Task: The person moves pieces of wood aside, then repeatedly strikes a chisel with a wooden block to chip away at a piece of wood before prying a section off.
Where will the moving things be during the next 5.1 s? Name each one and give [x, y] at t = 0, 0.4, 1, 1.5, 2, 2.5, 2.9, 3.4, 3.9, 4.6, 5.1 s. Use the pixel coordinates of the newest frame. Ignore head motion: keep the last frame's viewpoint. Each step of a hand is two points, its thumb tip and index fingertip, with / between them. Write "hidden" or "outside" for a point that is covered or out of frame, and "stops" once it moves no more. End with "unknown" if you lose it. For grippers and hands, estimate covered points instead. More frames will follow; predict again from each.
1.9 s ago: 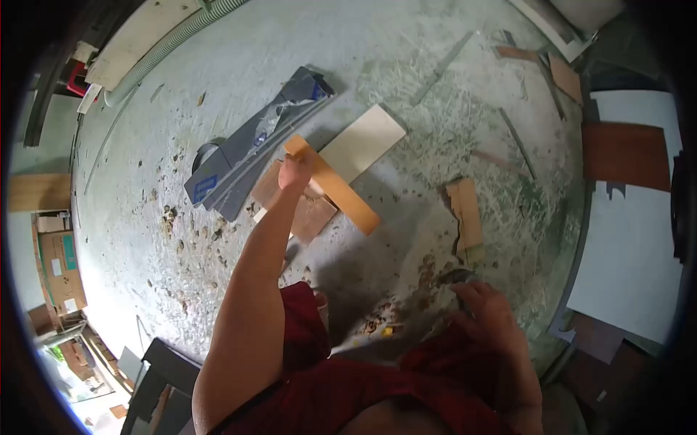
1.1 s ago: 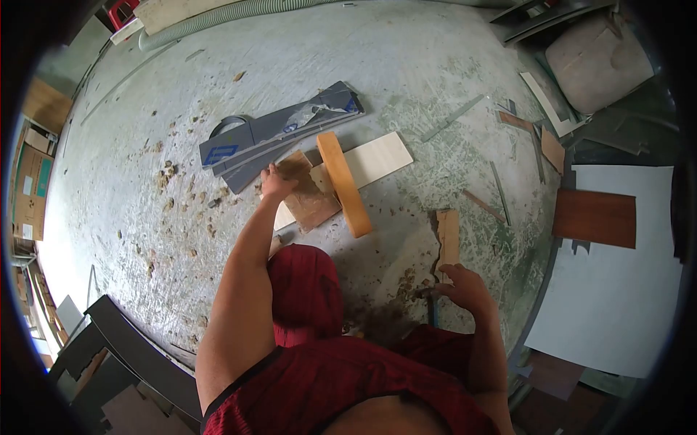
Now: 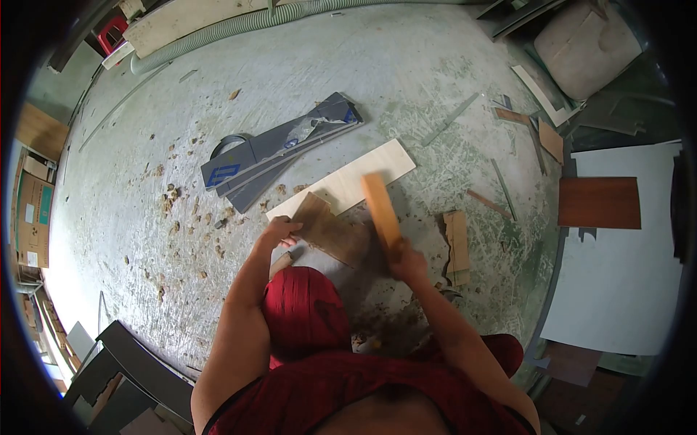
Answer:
long orange wooden block: [383, 220] [414, 252] [411, 250] [415, 244] [411, 249] [414, 253] [413, 253] [412, 245] [416, 251] [429, 257] [429, 257]
dark brown chipped board: [330, 229] [367, 246] [367, 242] [367, 242] [367, 242] [367, 242] [367, 242] [367, 242] [365, 243] [401, 264] [401, 264]
left hand: [303, 226]/[298, 228] [347, 245]/[345, 233] outside outside outside outside/[439, 427] outside/[480, 420] [405, 257]/[411, 232] [351, 242]/[331, 224] [418, 241]/[424, 209] [370, 254]/[371, 219]
right hand: [391, 260]/[408, 237] [407, 287]/[425, 267] [409, 284]/[409, 280] [410, 292]/[412, 286] [402, 285]/[405, 271] [399, 286]/[406, 266] [404, 282]/[410, 264] [409, 288]/[430, 266] [420, 279]/[419, 273] [491, 260]/[496, 250] [460, 338]/[465, 332]

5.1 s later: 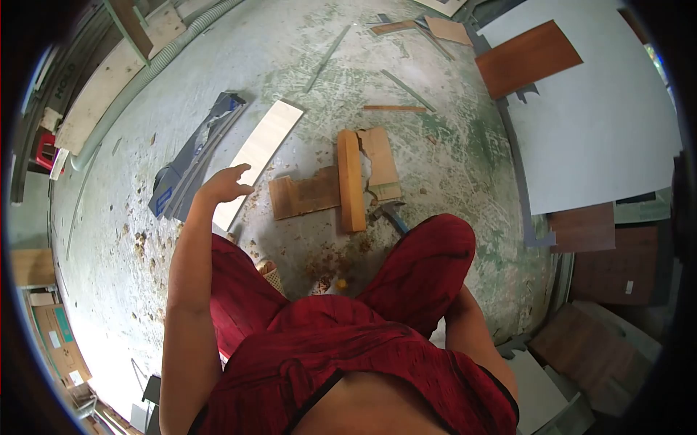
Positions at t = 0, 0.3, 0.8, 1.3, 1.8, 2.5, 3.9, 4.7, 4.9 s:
long orange wooden block: [351, 181] [351, 181] [351, 181] [351, 181] [346, 171] [375, 149] [330, 152] [312, 177] [313, 156]
wooden-handled chisel: [229, 256] [229, 256] [229, 256] [229, 256] [229, 256] [220, 283] [300, 159] stops
left hand: [252, 191]/[248, 166] [243, 185]/[238, 161] [281, 160]/[280, 153] [289, 162]/[290, 149] [219, 144]/[215, 124] [233, 269]/[231, 272] [309, 159]/[292, 148] [311, 160]/[308, 153] [310, 165]/[307, 160]
right hand: [427, 246]/[432, 239] [433, 252]/[438, 243] [423, 149]/[427, 132] [342, 223]/[354, 199] [342, 189]/[342, 191] [386, 178]/[371, 178] [331, 214]/[346, 177] [329, 227]/[343, 195] [312, 227]/[331, 192]

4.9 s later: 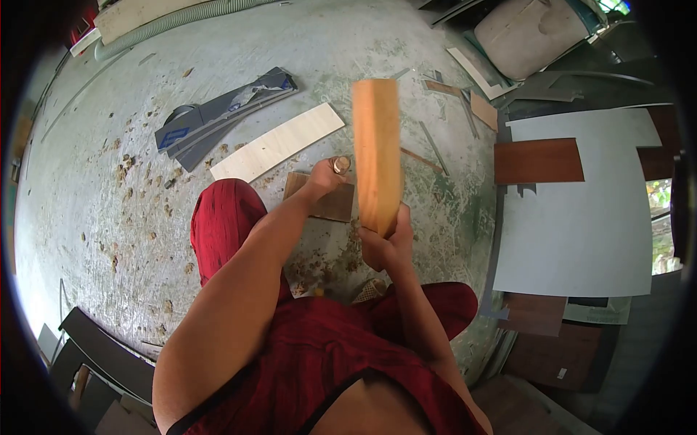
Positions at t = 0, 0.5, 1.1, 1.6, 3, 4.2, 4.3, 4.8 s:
long orange wooden block: [378, 172] [355, 196] [387, 182] [354, 181] [400, 181] [372, 167] [386, 174] [351, 187]
left hand: [349, 176]/[347, 170] [347, 173]/[345, 168] [341, 162]/[330, 159] [338, 176]/[335, 166] [345, 172]/[336, 168] [345, 176]/[346, 169] [345, 176]/[347, 170] [344, 173]/[344, 164]
right hand: [362, 230]/[383, 208] [359, 246]/[378, 230] [374, 227]/[385, 211] [353, 238]/[374, 217] [384, 217]/[393, 205] [365, 230]/[385, 213] [363, 229]/[386, 214] [356, 236]/[376, 223]

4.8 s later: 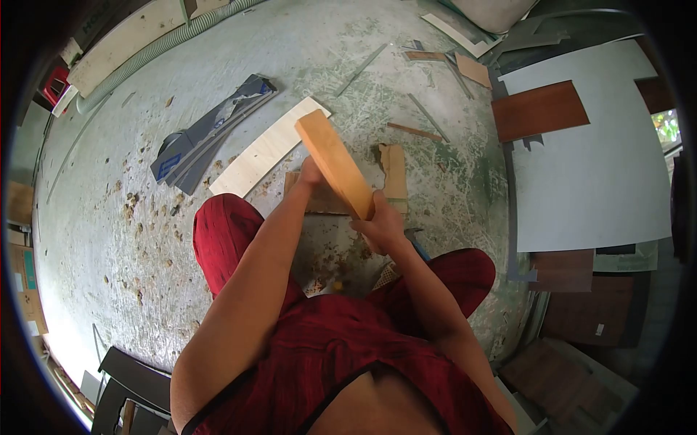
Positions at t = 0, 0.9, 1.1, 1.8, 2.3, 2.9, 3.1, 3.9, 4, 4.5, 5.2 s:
long orange wooden block: [341, 175] [365, 149] [364, 153] [382, 149] [339, 180] [363, 168] [392, 161] [350, 174] [360, 152] [376, 144] [353, 173]
wooden-handled chisel: [325, 160] [324, 154] [325, 159] [326, 162] [323, 164] [320, 165] [306, 158] [325, 165] [327, 166] [326, 167] [318, 167]
left hand: [336, 162]/[334, 154] [334, 162]/[327, 157] [335, 166]/[331, 160] [337, 167]/[338, 160] [335, 166]/[334, 156] [327, 168]/[325, 163] [320, 159]/[315, 158] [338, 170]/[338, 161] [339, 173]/[338, 164] [337, 171]/[336, 166] [333, 174]/[329, 170]
right hand: [354, 224]/[373, 206] [362, 204]/[378, 185] [361, 205]/[378, 184] [357, 215]/[375, 198] [355, 228]/[372, 207] [363, 212]/[372, 195] [382, 199]/[388, 185] [360, 224]/[379, 204] [362, 213]/[379, 190] [365, 215]/[386, 195] [359, 221]/[376, 206]

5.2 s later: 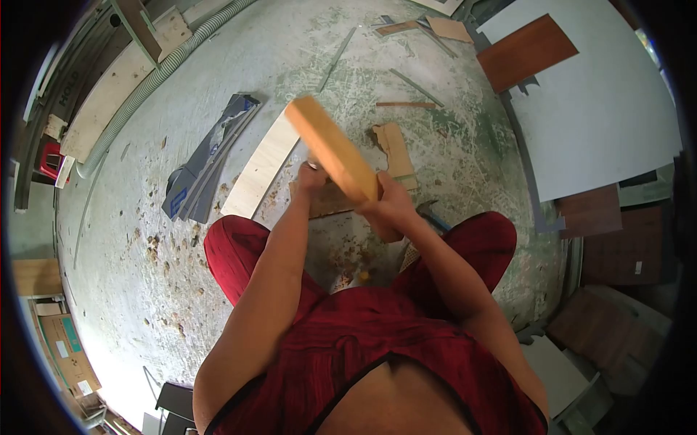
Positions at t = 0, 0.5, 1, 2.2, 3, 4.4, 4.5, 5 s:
long orange wooden block: [342, 163] [348, 144] [329, 174] [389, 192] [368, 180] [360, 190] [353, 191] [389, 196]
dark brown chipped board: [327, 199] [327, 199] [327, 199] [327, 199] [336, 195] stops
wooden-handled chisel: [314, 165] [310, 164] hidden [285, 186] [315, 184] [321, 186] [320, 186] [286, 171]
left hand: [330, 168]/[326, 166] [321, 168]/[315, 165] [321, 163]/[318, 159] [295, 187]/[286, 187] [328, 187]/[321, 187] [339, 195]/[328, 187] [341, 191]/[331, 183] [301, 174]/[287, 169]
right hand: [359, 209]/[375, 190] [357, 197]/[371, 176] [359, 216]/[370, 193] [384, 214]/[402, 197] [367, 201]/[385, 184] [363, 216]/[379, 195] [362, 221]/[375, 198] [383, 219]/[403, 201]

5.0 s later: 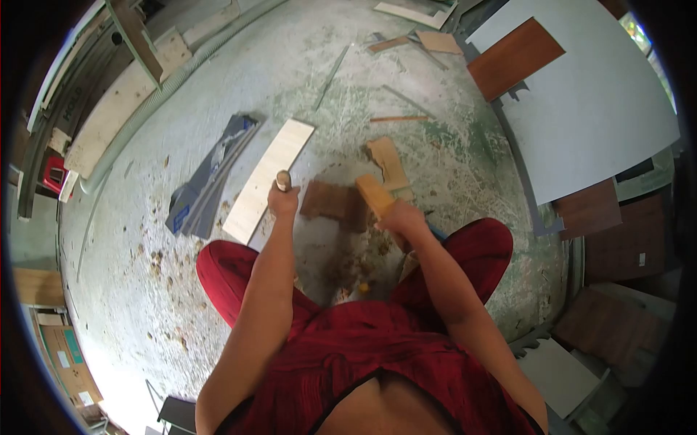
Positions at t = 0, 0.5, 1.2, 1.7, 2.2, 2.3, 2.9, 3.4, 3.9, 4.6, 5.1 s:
long orange wooden block: [383, 207] [398, 217] [381, 187] [343, 163] [327, 175] [329, 158] [340, 168] [331, 179] [337, 180] [337, 151] [326, 167]
wooden-handled chisel: [284, 187] [281, 193] [289, 176] [313, 180] [319, 182] [321, 182] [321, 183] hidden hidden [308, 179] [306, 180]
left hand: [299, 189]/[285, 185] [296, 192]/[282, 192] [307, 178]/[295, 179] [330, 183]/[321, 181] [332, 174]/[327, 169] [335, 182]/[330, 176] [334, 181]/[330, 173] [332, 179]/[331, 172] [334, 180]/[334, 174] [323, 181]/[318, 176] [322, 175]/[321, 168]
right hand: [378, 229]/[397, 211] [395, 238]/[416, 223] [373, 205]/[396, 192] [354, 206]/[365, 179] [352, 221]/[361, 188] [346, 214]/[358, 182] [356, 217]/[369, 191] [352, 225]/[368, 201] [353, 222]/[367, 198] [350, 205]/[363, 179] [345, 216]/[363, 192]

